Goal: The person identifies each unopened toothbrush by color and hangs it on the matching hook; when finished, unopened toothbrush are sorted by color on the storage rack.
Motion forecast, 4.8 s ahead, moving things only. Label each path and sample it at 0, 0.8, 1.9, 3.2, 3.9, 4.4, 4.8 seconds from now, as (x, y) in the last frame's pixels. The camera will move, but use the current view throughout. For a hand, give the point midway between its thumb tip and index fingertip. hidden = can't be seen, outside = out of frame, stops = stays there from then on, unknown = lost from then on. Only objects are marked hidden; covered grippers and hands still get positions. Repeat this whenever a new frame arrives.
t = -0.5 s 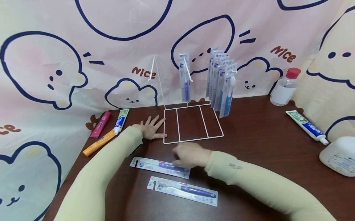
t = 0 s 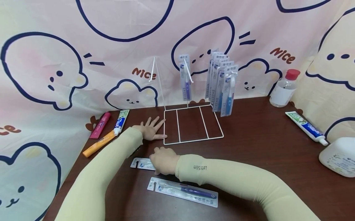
packaged purple toothbrush: (153, 165) (182, 145) (196, 107) (187, 84) stops
packaged purple toothbrush: (183, 192) (183, 192) (183, 192) (183, 192) (183, 192) (178, 189) (186, 180)
right hand: (153, 170) (182, 147) (189, 103) (184, 88) (175, 159) (179, 188) (186, 176)

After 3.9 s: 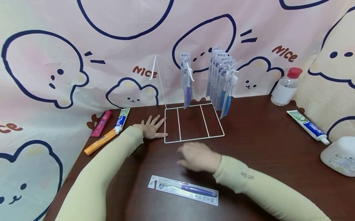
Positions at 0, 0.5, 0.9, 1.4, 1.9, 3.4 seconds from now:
packaged purple toothbrush: (183, 190) (179, 188) (186, 179) (194, 148) (202, 118) (189, 88)
right hand: (175, 157) (179, 186) (187, 174) (191, 152) (196, 116) (185, 92)

